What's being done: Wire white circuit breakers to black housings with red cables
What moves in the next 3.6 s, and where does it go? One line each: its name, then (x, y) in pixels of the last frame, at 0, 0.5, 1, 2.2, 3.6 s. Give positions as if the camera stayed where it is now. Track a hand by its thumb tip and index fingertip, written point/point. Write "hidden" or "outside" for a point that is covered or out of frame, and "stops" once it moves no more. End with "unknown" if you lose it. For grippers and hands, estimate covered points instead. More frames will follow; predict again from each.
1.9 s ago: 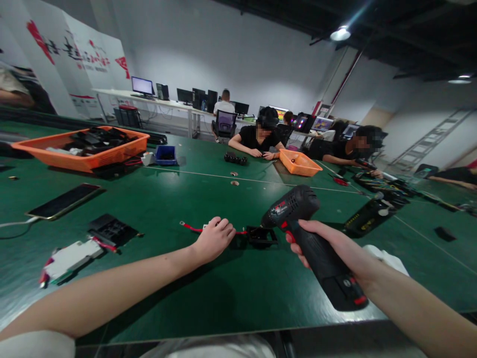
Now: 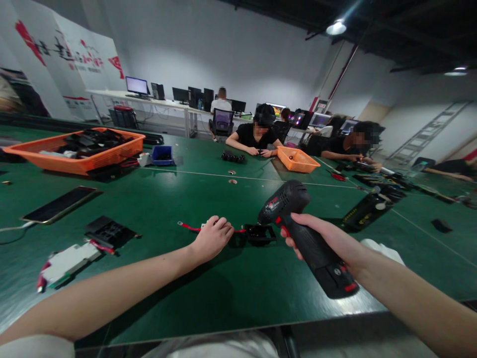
black and red cordless drill: (306, 231) (303, 231) (303, 232) (305, 231) (296, 222)
right hand: (288, 215)/(284, 228) (286, 215)/(284, 231) (287, 214)/(284, 232) (289, 214)/(284, 229) (290, 225)/(302, 227)

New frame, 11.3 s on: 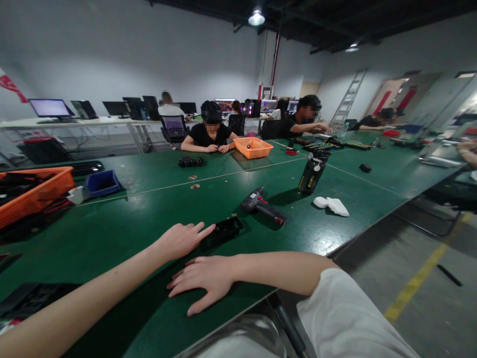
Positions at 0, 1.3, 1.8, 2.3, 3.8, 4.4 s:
wired white breaker and black housing assembly: (210, 234) (208, 233) (207, 232) (207, 231) (129, 218) (125, 220)
left hand: (197, 237)/(215, 225) (199, 238)/(217, 229) (202, 237)/(216, 229) (202, 237)/(214, 229) (134, 212)/(129, 215) (131, 213)/(124, 217)

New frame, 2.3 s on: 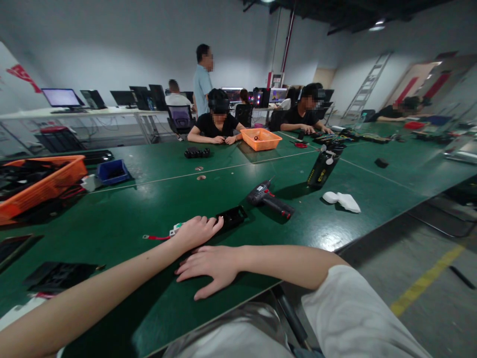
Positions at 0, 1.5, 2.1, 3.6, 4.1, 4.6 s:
wired white breaker and black housing assembly: (213, 222) (138, 207) (135, 208) (140, 198) (140, 197) (138, 202)
black plastic housing: (61, 276) (61, 276) (61, 276) hidden hidden (153, 212)
left hand: (209, 227)/(221, 221) (143, 200)/(138, 204) (140, 202)/(133, 205) (150, 197)/(141, 188) (147, 201)/(143, 189) (147, 200)/(142, 185)

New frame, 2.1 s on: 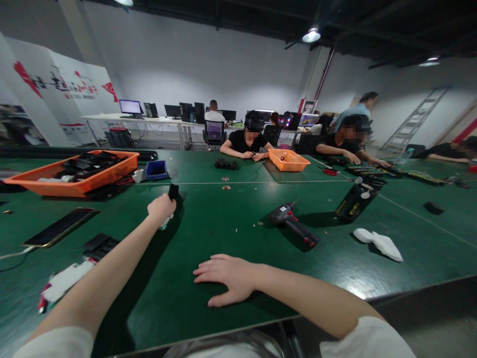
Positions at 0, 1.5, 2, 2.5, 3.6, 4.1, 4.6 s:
wired white breaker and black housing assembly: (169, 204) (175, 196) (174, 195) (172, 199) (169, 202) (169, 202) (174, 199)
black plastic housing: (101, 246) hidden hidden (189, 211) (232, 227) stops
left hand: (174, 200)/(168, 201) (183, 197)/(177, 188) (179, 200)/(178, 188) (179, 199)/(178, 185) (172, 195)/(164, 186) (177, 198)/(169, 187) (176, 199)/(178, 186)

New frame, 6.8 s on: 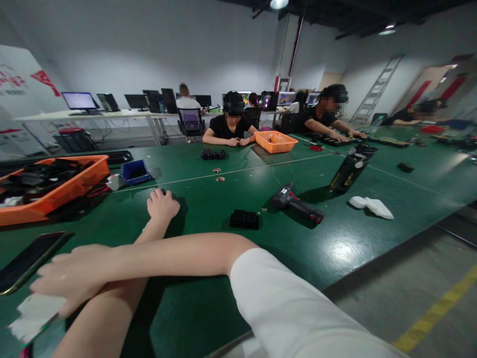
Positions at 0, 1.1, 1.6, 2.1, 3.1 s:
wired white breaker and black housing assembly: (164, 203) (158, 215) stops
white circuit breaker: (37, 314) (249, 241) (253, 241) stops
short red cable: (87, 289) (87, 289) (81, 290) (42, 284) hidden
right hand: (61, 293)/(51, 296) (234, 252)/(231, 236) (67, 301)/(94, 283) (37, 298)/(53, 290) (220, 253)/(213, 248)

